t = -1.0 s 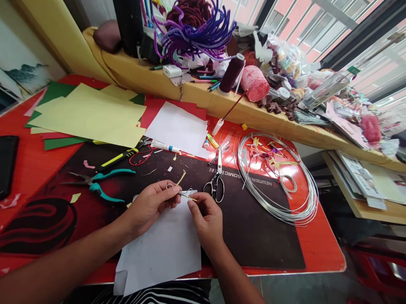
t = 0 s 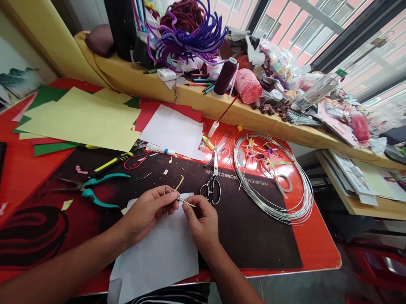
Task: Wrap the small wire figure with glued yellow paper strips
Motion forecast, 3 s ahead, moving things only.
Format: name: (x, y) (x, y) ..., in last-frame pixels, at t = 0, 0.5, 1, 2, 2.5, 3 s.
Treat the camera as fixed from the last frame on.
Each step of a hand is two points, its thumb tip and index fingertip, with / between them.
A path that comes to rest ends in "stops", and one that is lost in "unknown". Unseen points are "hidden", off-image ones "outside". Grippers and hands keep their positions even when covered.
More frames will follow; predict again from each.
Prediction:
small wire figure with yellow wrapping: (182, 201) (181, 198) (178, 195) (176, 198) (180, 204) (180, 209)
left hand: (181, 192)/(178, 200) (179, 190)/(176, 197) (175, 187)/(173, 194) (175, 185)/(173, 194) (179, 192)/(175, 200) (185, 204)/(178, 207)
right hand: (185, 204)/(184, 207) (185, 204)/(183, 204) (188, 203)/(185, 203) (189, 202)/(186, 203) (194, 199)/(190, 201) (195, 200)/(193, 201)

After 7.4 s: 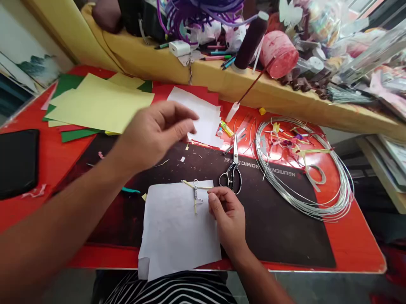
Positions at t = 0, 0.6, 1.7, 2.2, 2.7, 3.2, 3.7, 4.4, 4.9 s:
left hand: (193, 128)/(196, 127) (196, 155)/(199, 160) (179, 150)/(183, 159) (171, 141)/(178, 150) (168, 136)/(158, 142) (146, 126)/(156, 140) (99, 101)/(115, 115) (123, 121)/(123, 130) (114, 123)/(137, 133)
right hand: (211, 194)/(207, 196) (205, 193)/(202, 198) (228, 167)/(226, 170) (232, 164)/(229, 167) (228, 172)/(224, 174) stops

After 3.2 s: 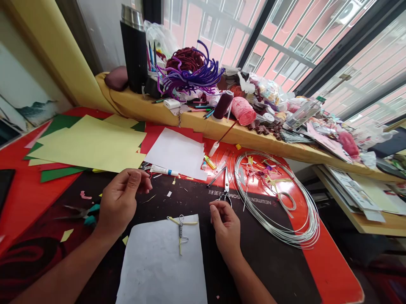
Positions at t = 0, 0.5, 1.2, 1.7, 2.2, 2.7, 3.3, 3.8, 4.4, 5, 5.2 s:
left hand: (141, 170)/(147, 179) (105, 152)/(114, 160) (119, 164)/(116, 171) (112, 167)/(130, 173) (117, 168)/(133, 174) (121, 168)/(134, 174) (123, 168)/(135, 175) (108, 161)/(94, 165) (97, 161)/(88, 165) (125, 180)/(124, 186) (128, 230)/(129, 227)
right hand: (212, 205)/(209, 207) (212, 206)/(210, 206) (211, 206)/(210, 206) (211, 206)/(209, 207) (211, 206)/(209, 207) (210, 206)/(209, 207) (208, 206)/(205, 208) (206, 207)/(204, 208) stops

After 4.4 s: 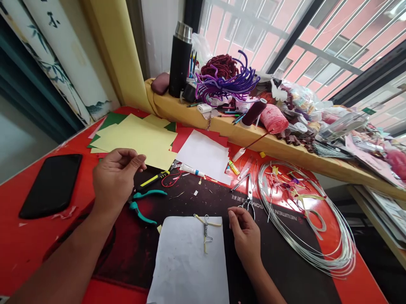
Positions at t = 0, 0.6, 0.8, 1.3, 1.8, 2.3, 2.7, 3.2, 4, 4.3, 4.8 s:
short yellow paper strip: (159, 228) (159, 228) (159, 228) (159, 228) (171, 212) (183, 196) (213, 201) (222, 206) (221, 207) (220, 209) (219, 211)
left hand: (148, 156)/(140, 158) (166, 175)/(164, 180) (164, 220)/(165, 217) (157, 226)/(159, 227) (160, 225)/(161, 227) (180, 197)/(176, 199) (211, 201)/(206, 201) (221, 206)/(220, 198) (220, 203)/(215, 207) (219, 207)/(215, 210) (217, 208)/(213, 211)
right hand: (230, 211)/(227, 212) (232, 212)/(229, 213) (230, 213)/(228, 213) (230, 213)/(228, 213) (230, 214)/(228, 213) (229, 213)/(226, 213) (223, 212)/(220, 211) (226, 207)/(222, 211) (226, 210)/(222, 213) (224, 211)/(221, 212) (224, 212)/(221, 217)

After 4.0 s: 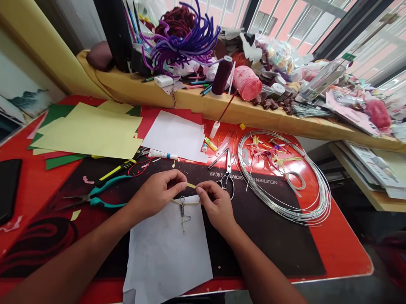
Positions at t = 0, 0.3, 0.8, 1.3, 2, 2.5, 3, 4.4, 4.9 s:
small wire figure with yellow wrapping: (183, 211) (183, 211) (183, 211) (183, 211) (183, 211) (183, 203) (182, 203) stops
short yellow paper strip: (192, 186) (192, 187) (191, 190) (194, 188) (189, 194) (187, 209) (187, 216) (185, 217) (188, 211)
left hand: (188, 182)/(186, 187) (189, 186)/(187, 190) (188, 188)/(186, 191) (181, 185)/(180, 187) (183, 194)/(180, 197) (184, 190)/(182, 194) stops
right hand: (197, 188)/(195, 191) (196, 189)/(194, 191) (196, 190)/(194, 195) (200, 188)/(199, 193) (195, 193)/(194, 198) (195, 206)/(194, 212) (195, 214)/(195, 219) (194, 214)/(194, 219) (197, 210)/(196, 216)

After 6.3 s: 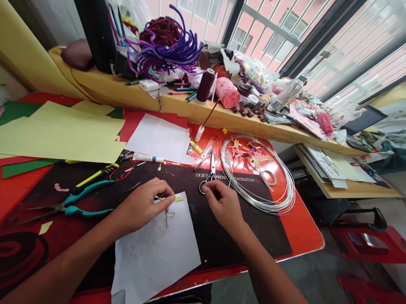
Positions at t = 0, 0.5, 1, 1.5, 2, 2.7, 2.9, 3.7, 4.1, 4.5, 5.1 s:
short yellow paper strip: (179, 198) (179, 199) (179, 200) (180, 200) (174, 190) (166, 178) (162, 174) (158, 168) stops
metal scissors: (213, 172) (213, 172) (213, 172) (211, 174) (213, 179) (209, 183) (196, 186) (178, 195) stops
left hand: (175, 195)/(171, 203) (175, 195)/(171, 203) (176, 196)/(172, 205) (175, 197)/(172, 204) (172, 188)/(169, 195) (164, 178)/(161, 184) (158, 173)/(156, 179) (156, 167)/(155, 174) stops
right hand: (204, 188)/(202, 191) (214, 176)/(214, 179) (211, 179)/(212, 179) (206, 187)/(208, 183) (212, 181)/(216, 180) (207, 191)/(211, 185) (198, 198)/(201, 190) (187, 212)/(181, 193) stops

